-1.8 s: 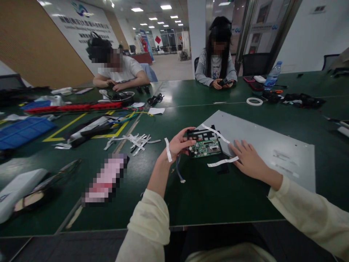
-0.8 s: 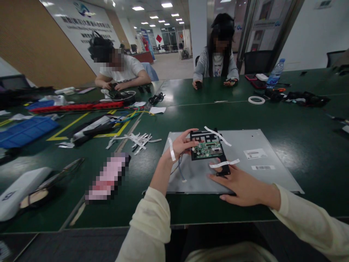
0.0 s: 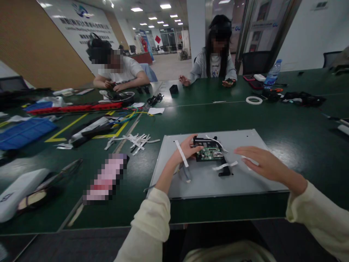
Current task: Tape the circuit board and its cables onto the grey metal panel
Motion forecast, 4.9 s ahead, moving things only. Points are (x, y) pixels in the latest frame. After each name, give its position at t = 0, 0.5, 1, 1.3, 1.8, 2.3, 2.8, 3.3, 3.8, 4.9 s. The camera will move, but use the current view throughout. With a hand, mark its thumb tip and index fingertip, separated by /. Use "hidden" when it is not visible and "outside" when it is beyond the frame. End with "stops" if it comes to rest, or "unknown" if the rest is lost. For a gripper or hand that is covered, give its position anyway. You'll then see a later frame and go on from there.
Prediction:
circuit board on black bracket with cables: (209, 153) (210, 153) (216, 153) (216, 153) (216, 153) (216, 153) (216, 153) (219, 150) stops
white tape strip: (182, 154) (183, 159) (190, 161) (191, 162) (183, 172) (180, 174) (176, 175) (199, 159) stops
white tape strip: (217, 143) (218, 143) (222, 143) (223, 142) (223, 142) stops
white tape strip: (225, 165) (224, 164) (229, 164) (229, 165) (230, 164) (230, 164) (230, 164) (233, 162) stops
left hand: (204, 148)/(198, 136) (204, 161)/(201, 138) (210, 164)/(210, 138) (211, 164)/(208, 137) (201, 169)/(197, 144) unknown
right hand: (245, 162)/(233, 154) (237, 147)/(232, 137) unknown

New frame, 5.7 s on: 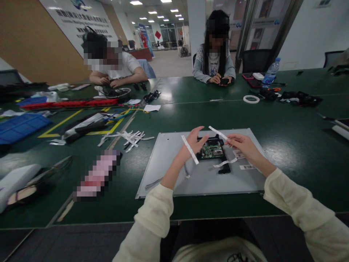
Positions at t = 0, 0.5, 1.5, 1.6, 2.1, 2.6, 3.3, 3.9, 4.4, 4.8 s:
white tape strip: (190, 149) (196, 142) (201, 154) stops
white tape strip: (219, 133) (221, 134) (221, 133) (221, 133) (219, 137) (218, 139) (218, 140) stops
left hand: (209, 136)/(205, 128) (204, 130)/(205, 125) (214, 146)/(215, 138) (211, 144)/(213, 136) (205, 137)/(212, 131) (208, 139)/(213, 135) (209, 142)/(215, 139) stops
right hand: (227, 140)/(226, 139) (228, 138)/(227, 139) (230, 138)/(227, 138) (229, 138)/(227, 138) (225, 141)/(223, 141) (224, 141)/(223, 141) (226, 145)/(225, 142) (228, 147)/(228, 144) (232, 148)/(230, 146) (231, 148)/(228, 149)

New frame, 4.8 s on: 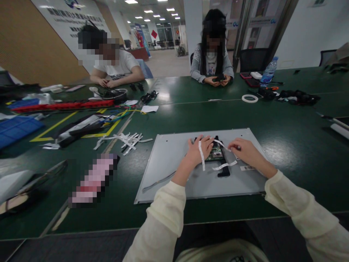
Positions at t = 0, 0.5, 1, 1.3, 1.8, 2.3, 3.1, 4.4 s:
white tape strip: (202, 155) (199, 151) (198, 154) (197, 163) (203, 174) (210, 180) (212, 182) (202, 185)
left hand: (212, 144)/(214, 139) (210, 139)/(213, 133) (212, 138)/(216, 135) (214, 144)/(218, 139) (224, 162)/(223, 167) (222, 164)/(221, 172) (218, 165)/(216, 168) (211, 166)/(210, 172)
right hand: (232, 148)/(229, 150) (231, 159)/(229, 160) (230, 167)/(229, 165) (230, 166)/(231, 165) (232, 163)/(231, 164) (236, 163)/(235, 165) (231, 163)/(233, 166) (236, 168)/(233, 162)

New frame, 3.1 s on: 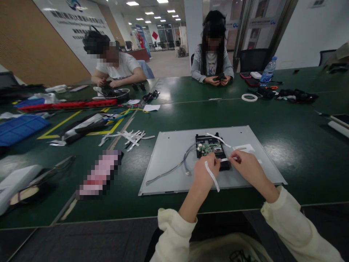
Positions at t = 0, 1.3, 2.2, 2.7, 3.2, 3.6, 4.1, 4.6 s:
white tape strip: (212, 176) (201, 179) (187, 158) (184, 151) (185, 153) (185, 152) (187, 154) (187, 146)
left hand: (218, 160)/(216, 162) (211, 160)/(210, 166) (189, 154)/(188, 159) (180, 155)/(182, 153) (182, 157)/(188, 150) (187, 159)/(191, 149) (187, 153)/(189, 142) (181, 136)/(183, 133)
right hand: (230, 158)/(232, 161) (234, 161)/(232, 156) (208, 159)/(204, 159) (194, 154)/(192, 153) (193, 161)/(194, 162) (193, 164)/(193, 164) (197, 179)/(195, 173) (194, 186)/(185, 171)

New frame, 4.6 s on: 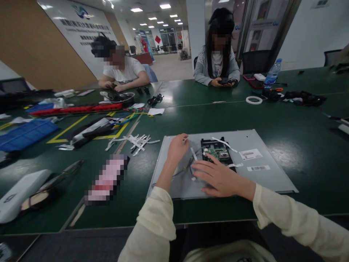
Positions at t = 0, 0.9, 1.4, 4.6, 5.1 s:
grey metal panel: (218, 163) (219, 157) (246, 149) (284, 141) (284, 141)
circuit board on black bracket with cables: (216, 152) (216, 152) (216, 152) (216, 152) (279, 128)
white tape strip: (224, 143) (224, 143) (224, 143) (224, 143) (301, 126)
white tape strip: (232, 165) (232, 165) (232, 165) (232, 165) (275, 137)
left hand: (187, 140)/(189, 137) (183, 140)/(185, 136) (184, 140)/(186, 137) (187, 144)/(189, 145) (188, 144)/(190, 145)
right hand: (202, 192)/(192, 177) (203, 189)/(191, 178) (212, 155)/(207, 146) unknown

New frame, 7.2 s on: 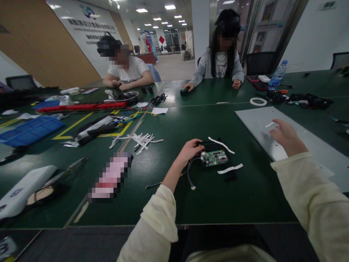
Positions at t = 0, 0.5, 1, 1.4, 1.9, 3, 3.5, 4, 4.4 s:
grey metal panel: (292, 144) (292, 144) (292, 144) (292, 144) (292, 144) (292, 144) (290, 145) (280, 146) (262, 154)
circuit board on black bracket with cables: (214, 157) (214, 157) (214, 157) (214, 157) (214, 157) (214, 157) (214, 158) (211, 156) (207, 148)
white tape strip: (270, 124) (272, 124) (274, 123) (253, 118) (184, 154) (187, 155) (186, 154) (181, 152) (174, 149)
white tape strip: (221, 144) (221, 144) (221, 144) (221, 144) (221, 144) (221, 144) (221, 144) (219, 141) (216, 133)
white tape strip: (230, 169) (230, 169) (230, 169) (230, 169) (230, 169) (230, 169) (230, 169) (227, 168) (226, 161)
left hand: (204, 148)/(205, 144) (205, 148)/(205, 144) (205, 148)/(205, 144) (205, 148)/(205, 144) (200, 147)/(204, 146) (205, 148)/(204, 145) (204, 148)/(203, 144) (202, 144)/(199, 138) (196, 139)/(194, 133)

